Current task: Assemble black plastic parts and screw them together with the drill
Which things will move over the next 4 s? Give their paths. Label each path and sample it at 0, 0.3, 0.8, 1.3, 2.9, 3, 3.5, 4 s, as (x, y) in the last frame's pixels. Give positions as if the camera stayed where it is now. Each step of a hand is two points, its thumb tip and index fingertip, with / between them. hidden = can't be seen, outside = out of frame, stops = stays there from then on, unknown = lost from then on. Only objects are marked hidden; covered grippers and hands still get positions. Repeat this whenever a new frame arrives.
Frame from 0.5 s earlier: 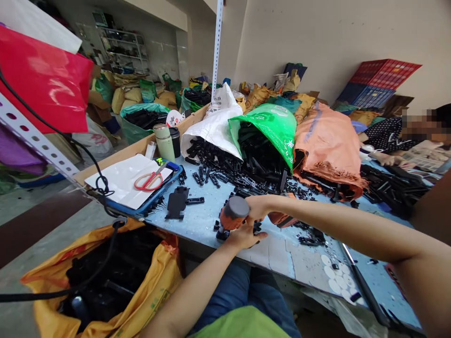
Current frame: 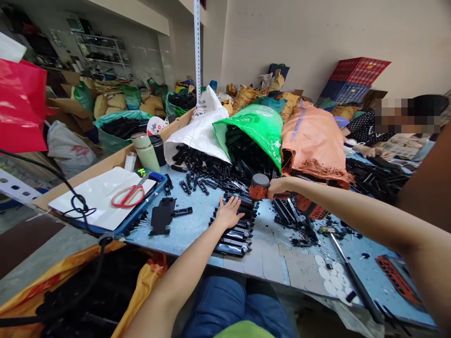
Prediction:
orange and grey cordless drill: (280, 191) (281, 195) (278, 207) (275, 224) hidden (408, 266) stops
bunch of black plastic assemblies: (235, 225) (235, 225) (235, 225) (235, 225) (235, 225) (235, 225) (231, 224) (222, 280)
left hand: (244, 212)/(242, 201) (244, 213)/(242, 200) (249, 224)/(243, 210) (253, 257)/(244, 226) (240, 253)/(237, 231) (231, 252)/(229, 240) (222, 272)/(223, 281) (206, 293)/(209, 281)
right hand: (271, 199)/(272, 198) (271, 203)/(272, 201) (271, 215)/(270, 214) (271, 229)/(270, 225) unknown

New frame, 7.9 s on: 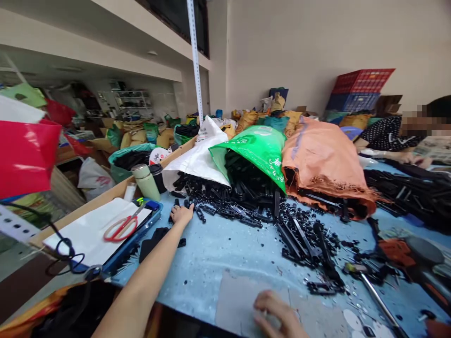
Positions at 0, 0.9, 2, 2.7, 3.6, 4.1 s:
black plastic channel piece: hidden (266, 275) (267, 292) (257, 277) (251, 293) (247, 295)
short black plastic link: (185, 204) (235, 285) (253, 280) (249, 268) (232, 299) (229, 298)
long black plastic arm: hidden hidden hidden hidden (313, 330) (297, 325)
left hand: (192, 205)/(185, 208) (230, 294)/(234, 281) (254, 287)/(258, 269) (250, 271)/(254, 260) (264, 304)/(268, 290) outside/(267, 298)

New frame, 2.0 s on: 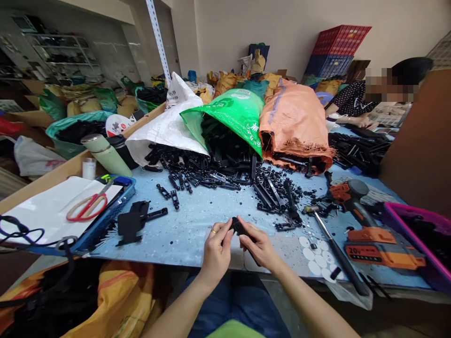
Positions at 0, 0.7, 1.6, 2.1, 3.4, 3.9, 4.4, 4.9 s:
black plastic channel piece: (243, 235) (236, 227) (231, 239) (228, 240) (234, 237) stops
short black plastic link: (231, 228) (228, 221) (215, 246) (212, 245) (224, 251) stops
long black plastic arm: hidden hidden (276, 250) (264, 249) stops
left hand: (231, 232)/(234, 218) (228, 222)/(232, 213) (241, 243)/(245, 234) (249, 263)/(243, 239) (236, 201)/(237, 204) (225, 213)/(226, 209) (213, 233)/(215, 225) (216, 237)/(223, 230)
right hand: (241, 236)/(236, 217) (238, 228)/(236, 212) (265, 255)/(268, 246) (254, 256)/(258, 252) (283, 185)/(280, 183) (265, 217)/(257, 216) (258, 234)/(252, 236) (257, 237)/(254, 240)

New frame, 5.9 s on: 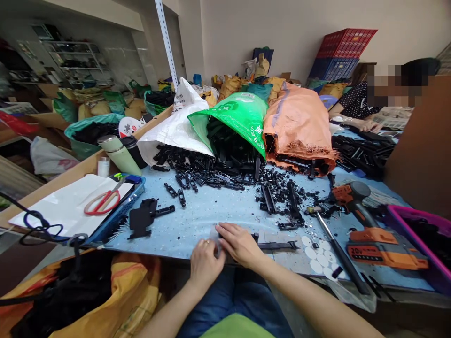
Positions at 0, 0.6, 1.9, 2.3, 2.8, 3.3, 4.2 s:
black plastic channel piece: (236, 239) (238, 241) (247, 257) (253, 244) (227, 197) stops
short black plastic link: (218, 249) (227, 246) hidden hidden hidden hidden hidden
long black plastic arm: (276, 246) (276, 246) (271, 261) (258, 244) hidden hidden hidden
black plastic channel piece: hidden hidden hidden hidden (262, 163) (254, 213) (244, 220)
short black plastic link: hidden hidden hidden hidden (183, 189) (181, 186) (241, 216)
left hand: (221, 245)/(219, 247) (230, 247)/(228, 252) (249, 249)/(241, 252) (242, 248)/(251, 223) (202, 182)/(195, 182) (189, 188)/(184, 183) (242, 220)/(245, 206)
right hand: (225, 237)/(218, 225) (227, 236)/(218, 228) (273, 269)/(277, 260) (244, 210)/(239, 204) (262, 163)/(260, 162) (253, 205)/(248, 205) (249, 230)/(247, 210)

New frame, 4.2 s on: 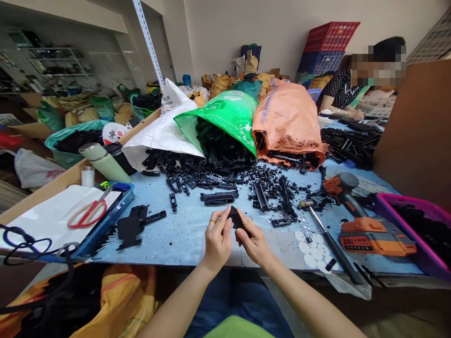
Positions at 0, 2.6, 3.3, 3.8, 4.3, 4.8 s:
black plastic channel piece: (237, 221) (235, 246) (237, 241) (239, 237) (230, 237) (234, 240)
right hand: (238, 231)/(235, 211) (278, 158)/(284, 158) unknown

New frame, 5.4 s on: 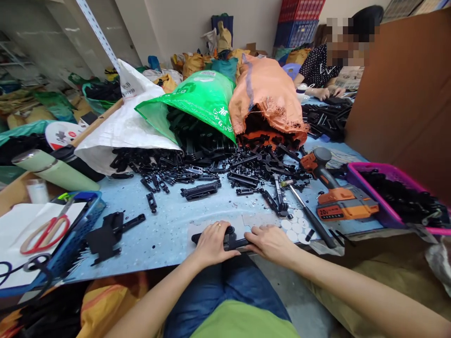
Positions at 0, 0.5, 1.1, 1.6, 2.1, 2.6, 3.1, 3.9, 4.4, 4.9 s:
black plastic channel piece: (217, 235) (221, 229) (221, 231) (220, 232) (218, 232) (222, 232) (215, 236) (224, 244) (211, 220) (196, 201)
long black plastic arm: (247, 243) (249, 235) (245, 241) (245, 241) (245, 241) (248, 237) (247, 244) (236, 252) (206, 228) hidden
black plastic channel piece: hidden hidden hidden hidden hidden hidden hidden (235, 181) (235, 181) (222, 215)
short black plastic link: (151, 202) (151, 202) (151, 202) (151, 202) (151, 202) (151, 202) (151, 202) (151, 202) (151, 202) (168, 206)
left hand: (240, 253)/(232, 230) (243, 223)/(237, 213) (212, 202)/(212, 209) (201, 223)/(202, 229) (203, 224)/(203, 223) (239, 244)/(234, 226) (224, 251)/(223, 251) (228, 245)/(221, 244) (227, 231)/(221, 207) unknown
right hand: (247, 247)/(251, 241) (250, 239)/(251, 232) (262, 187)/(263, 187) (247, 211)/(245, 209) (239, 227)/(238, 230) (246, 242)/(239, 226) (225, 248)/(216, 228) (251, 248)/(261, 244) (223, 194)/(226, 186) (231, 214)/(230, 195)

